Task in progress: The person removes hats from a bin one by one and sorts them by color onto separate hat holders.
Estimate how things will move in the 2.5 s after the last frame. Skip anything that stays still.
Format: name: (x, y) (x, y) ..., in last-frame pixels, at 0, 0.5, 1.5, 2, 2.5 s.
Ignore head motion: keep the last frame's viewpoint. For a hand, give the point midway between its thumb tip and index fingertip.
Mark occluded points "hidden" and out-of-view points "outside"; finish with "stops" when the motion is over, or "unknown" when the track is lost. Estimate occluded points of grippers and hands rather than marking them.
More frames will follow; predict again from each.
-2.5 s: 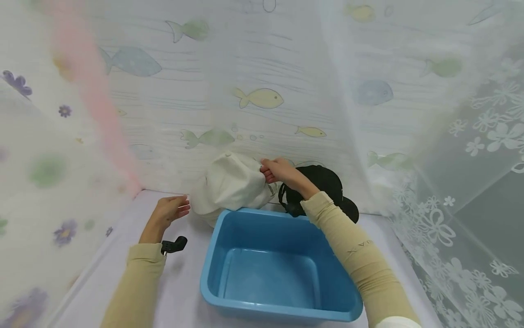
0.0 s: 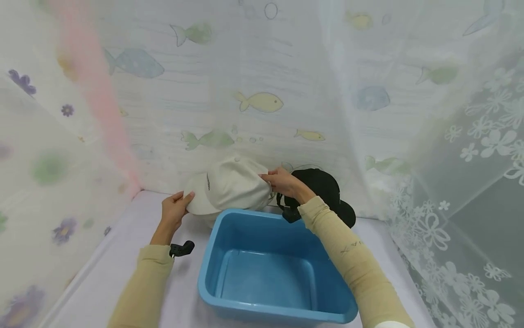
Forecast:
right hand: (258, 176) (255, 182) (255, 178) (256, 185) (255, 186)

